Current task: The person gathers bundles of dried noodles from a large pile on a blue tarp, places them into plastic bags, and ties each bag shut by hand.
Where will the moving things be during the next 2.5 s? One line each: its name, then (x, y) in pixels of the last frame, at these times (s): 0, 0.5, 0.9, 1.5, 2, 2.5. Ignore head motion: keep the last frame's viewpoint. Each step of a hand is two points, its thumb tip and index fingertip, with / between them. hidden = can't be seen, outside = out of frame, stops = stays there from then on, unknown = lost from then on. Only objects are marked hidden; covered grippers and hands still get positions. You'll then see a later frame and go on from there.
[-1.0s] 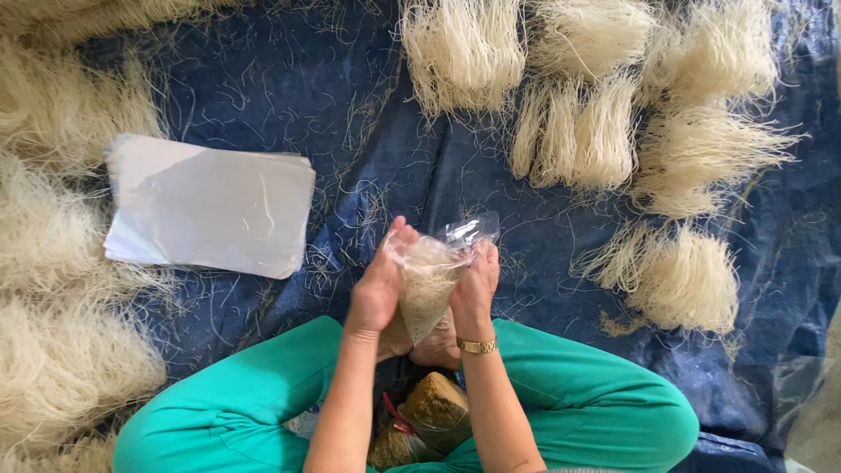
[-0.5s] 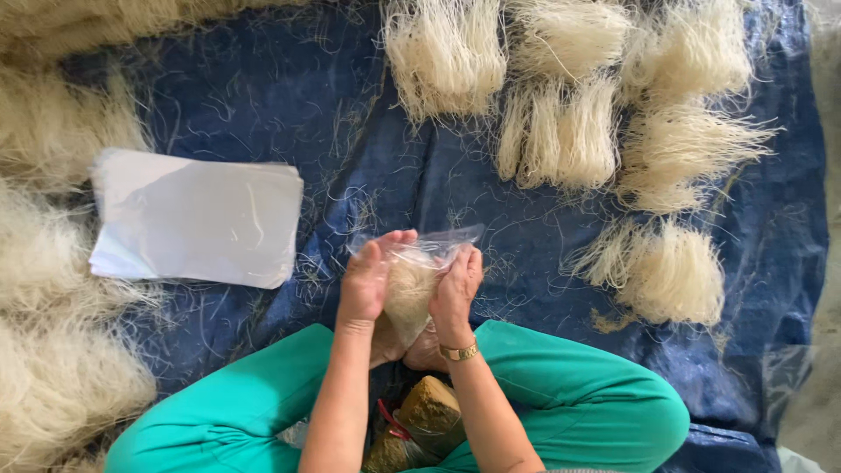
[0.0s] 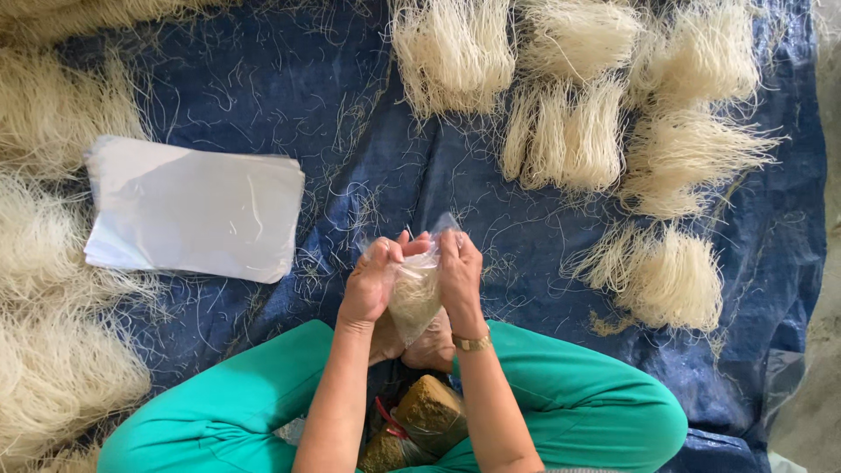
clear plastic bag of noodles: (414, 290) (424, 293) (422, 307) (439, 297) (433, 313) (419, 299)
left hand: (382, 248)/(399, 269) (423, 241)/(428, 230) (429, 244)/(418, 209) (438, 248)/(449, 242) (434, 258)/(446, 265) (441, 259)/(443, 277)
right hand: (447, 239)/(440, 256) (452, 250)/(437, 259) (435, 251)/(423, 244) (459, 251)/(454, 256) (433, 255)/(436, 257) (448, 265)/(457, 271)

